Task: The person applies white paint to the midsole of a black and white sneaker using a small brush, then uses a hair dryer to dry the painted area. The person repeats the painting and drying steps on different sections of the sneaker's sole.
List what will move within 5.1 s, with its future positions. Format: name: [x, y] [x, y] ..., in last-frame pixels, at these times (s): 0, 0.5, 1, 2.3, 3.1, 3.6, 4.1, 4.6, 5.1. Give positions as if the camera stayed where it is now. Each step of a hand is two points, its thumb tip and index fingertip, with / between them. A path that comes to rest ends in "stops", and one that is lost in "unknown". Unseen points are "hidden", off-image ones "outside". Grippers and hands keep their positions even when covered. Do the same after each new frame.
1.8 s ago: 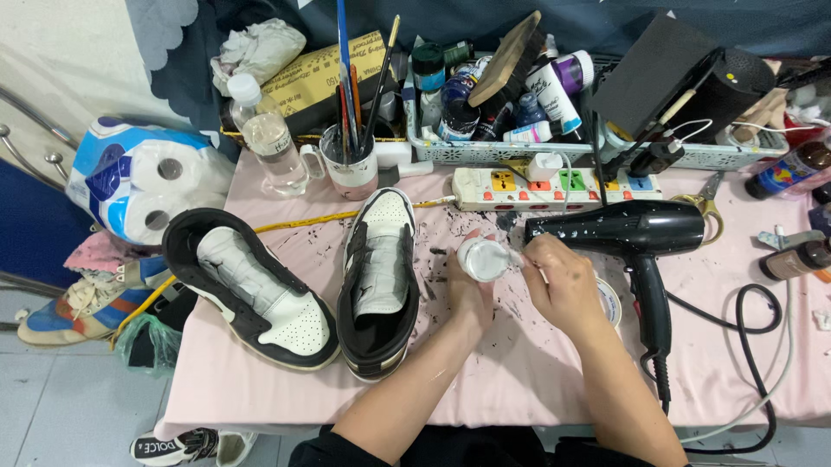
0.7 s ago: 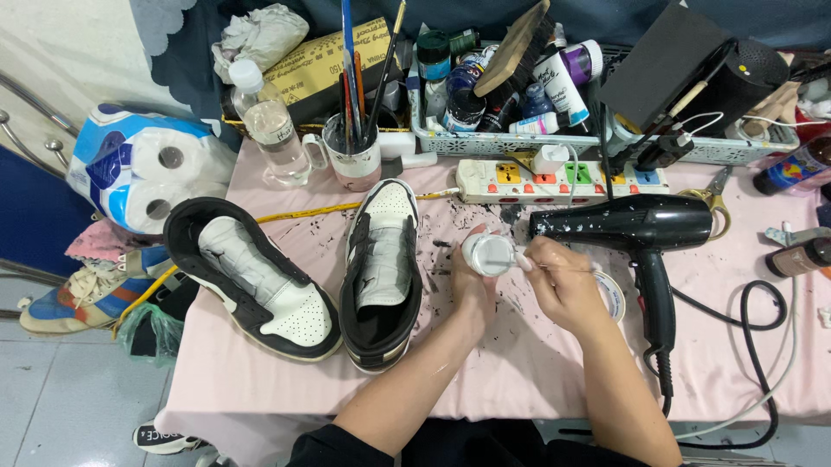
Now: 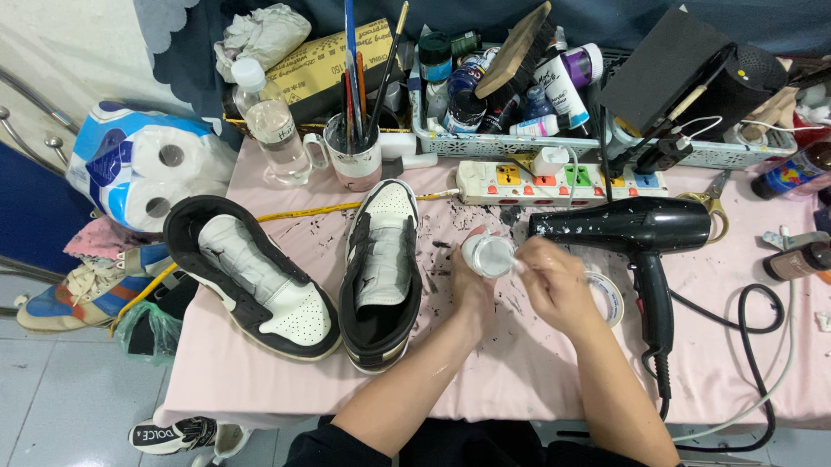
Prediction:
small jar of white paint: [490, 256] [490, 252] [491, 254] [487, 250] [314, 182] [323, 183] stops
thin silver paintbrush: [535, 270] [548, 258] [541, 255] [542, 242] [331, 141] [338, 131] [341, 140] [335, 131] [335, 127]
large black paintbrush with tan tip: [388, 67] [388, 67] [388, 67] [388, 67] [379, 77] [383, 46] [326, 53] [409, 37] [368, 27]
left hand: [456, 246]/[481, 230] [457, 246]/[479, 229] [456, 246]/[483, 229] [453, 238]/[477, 226] [290, 187]/[303, 167] [301, 190]/[308, 173] [305, 182]/[322, 159] [305, 191]/[318, 169] [304, 190]/[314, 173]
right hand: [521, 264]/[528, 265] [535, 247]/[541, 252] [534, 248]/[541, 249] [530, 236]/[530, 245] [372, 105]/[387, 102] [359, 69]/[374, 74] [294, 79]/[307, 79] [375, 54]/[387, 62] [327, 51]/[345, 61]

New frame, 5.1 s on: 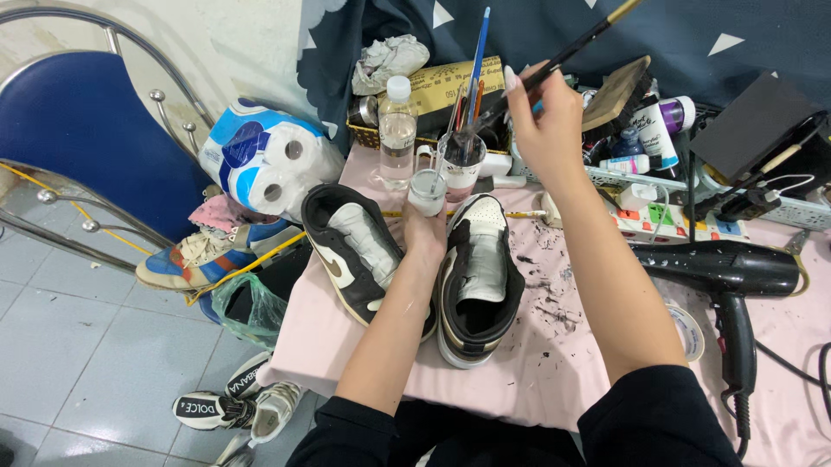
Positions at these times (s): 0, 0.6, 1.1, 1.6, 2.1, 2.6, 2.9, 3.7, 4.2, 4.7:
small jar of white paint: [427, 192] [430, 191] [426, 192] [432, 188] [552, 268] [612, 307] [615, 294] [580, 280] [580, 280] [573, 281]
thin silver paintbrush: [445, 145] [448, 146] [442, 138] [456, 140] [648, 288] [733, 368] [727, 337] [667, 303] [673, 294] [656, 300]
large black paintbrush with tan tip: [552, 66] [552, 78] [594, 87] [509, 101] stops
left hand: [407, 196]/[417, 182] [406, 196]/[419, 183] [404, 199]/[415, 184] [406, 188]/[427, 173] [519, 230]/[555, 231] [582, 280]/[613, 273] [586, 270]/[618, 260] [552, 262]/[573, 249] [548, 267]/[571, 255] [542, 267]/[564, 255]
right hand: [511, 80]/[520, 90] [515, 88]/[521, 96] [566, 82]/[561, 90] [516, 131]/[543, 120] [653, 279]/[655, 284] [706, 351]/[720, 356] [713, 327]/[721, 331] [648, 295]/[657, 292] [661, 287]/[664, 289] [651, 291]/[652, 292]

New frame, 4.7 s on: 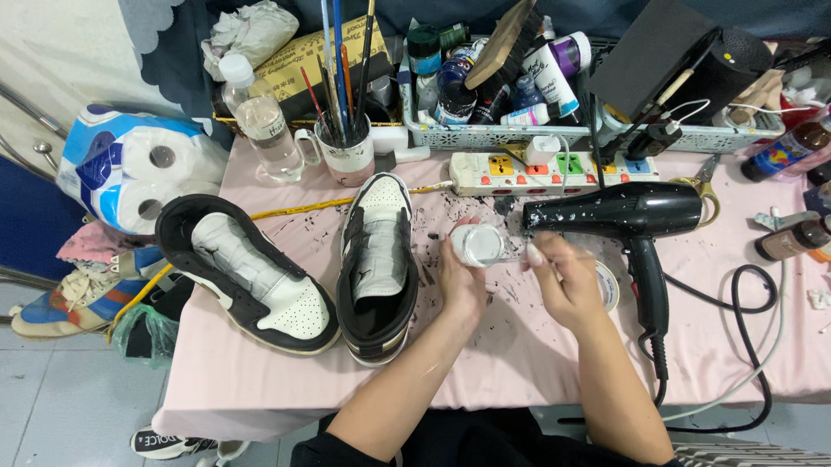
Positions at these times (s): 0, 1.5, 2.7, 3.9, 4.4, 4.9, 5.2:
small jar of white paint: [478, 244] [480, 244] [484, 247] [501, 246] [501, 246] [503, 235] [494, 230]
thin silver paintbrush: [538, 257] [543, 260] [544, 245] [554, 242] [544, 238] [540, 242] [571, 230]
left hand: [444, 235]/[466, 219] [445, 237]/[468, 219] [447, 240]/[469, 222] [479, 256]/[457, 220] [510, 273]/[467, 223] [509, 258]/[478, 213] [498, 254]/[476, 217]
right hand: [532, 248]/[532, 249] [530, 250]/[533, 251] [540, 243]/[542, 245] [548, 235]/[548, 238] [537, 233]/[540, 235] [531, 238]/[535, 241] [578, 222]/[575, 228]

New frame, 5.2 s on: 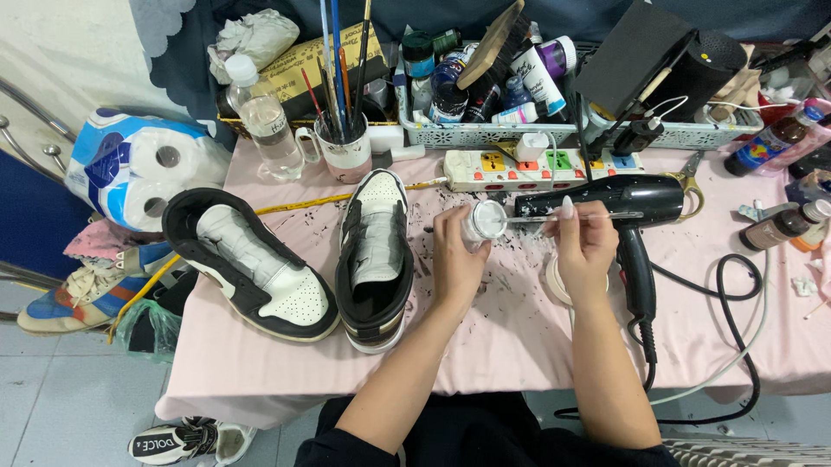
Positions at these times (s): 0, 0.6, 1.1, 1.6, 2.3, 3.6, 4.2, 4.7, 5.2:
thin silver paintbrush: [556, 218] [550, 224] [560, 227] [560, 230] [562, 223] [568, 221] [567, 223] [571, 234] [563, 222]
right hand: [561, 210]/[559, 216] [544, 218]/[546, 219] [555, 218]/[556, 219] [548, 218]/[556, 229] [579, 200]/[575, 225] [562, 204]/[559, 224] [586, 205]/[580, 224] [577, 224]/[577, 237] [555, 217]/[558, 222]

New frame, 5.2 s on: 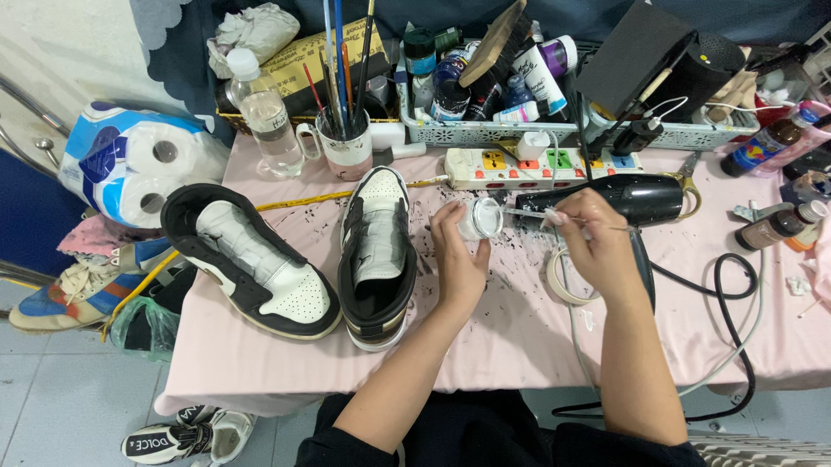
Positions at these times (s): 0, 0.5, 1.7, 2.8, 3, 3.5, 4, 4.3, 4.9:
thin silver paintbrush: [569, 221] [578, 229] [608, 223] [589, 206] [585, 204] [595, 205] [595, 202] [590, 206] [535, 283]
black and white sneaker with bright white midsole: [378, 257] [378, 257] [378, 257] [378, 257] [384, 253] [385, 222] [408, 225] [400, 220] [394, 189]
left hand: [486, 240]/[462, 205] [489, 241]/[463, 207] [492, 245]/[469, 207] [409, 251]/[392, 245] [425, 278]/[400, 277] [368, 247]/[375, 235] [384, 238]/[395, 236] [386, 243]/[393, 235] [386, 247]/[385, 220]
right hand: [561, 215]/[564, 221] [563, 220]/[570, 224] [643, 198]/[627, 225] [626, 197]/[599, 207] [621, 195]/[596, 206] [628, 200]/[605, 207] [609, 199]/[610, 209] [598, 202]/[597, 211] [531, 269]/[548, 275]

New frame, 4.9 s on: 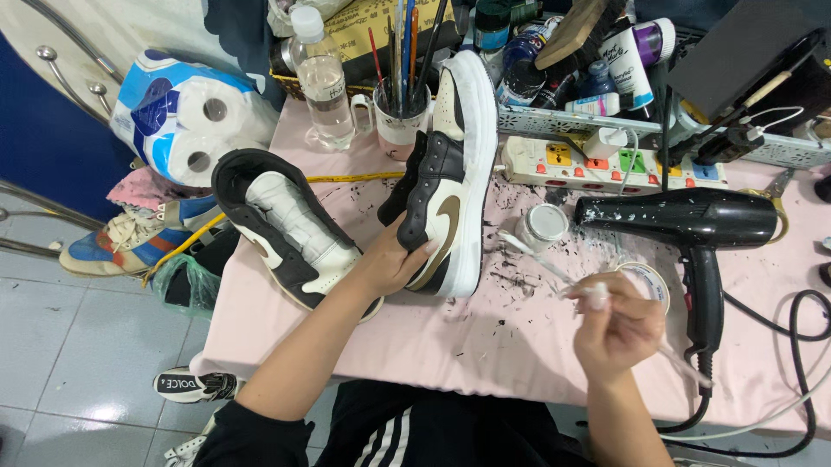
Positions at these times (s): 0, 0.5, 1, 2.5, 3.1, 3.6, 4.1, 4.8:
thin silver paintbrush: [600, 305] [585, 281] [544, 267] [567, 250] [560, 293] [564, 290] [536, 343] [570, 304]
right hand: [598, 288]/[616, 298] [576, 267]/[592, 275] [531, 249]/[547, 260] [540, 234]/[550, 244] [530, 270]/[543, 281] [528, 269]/[542, 282] [520, 320]/[538, 338] [539, 274]/[549, 283]

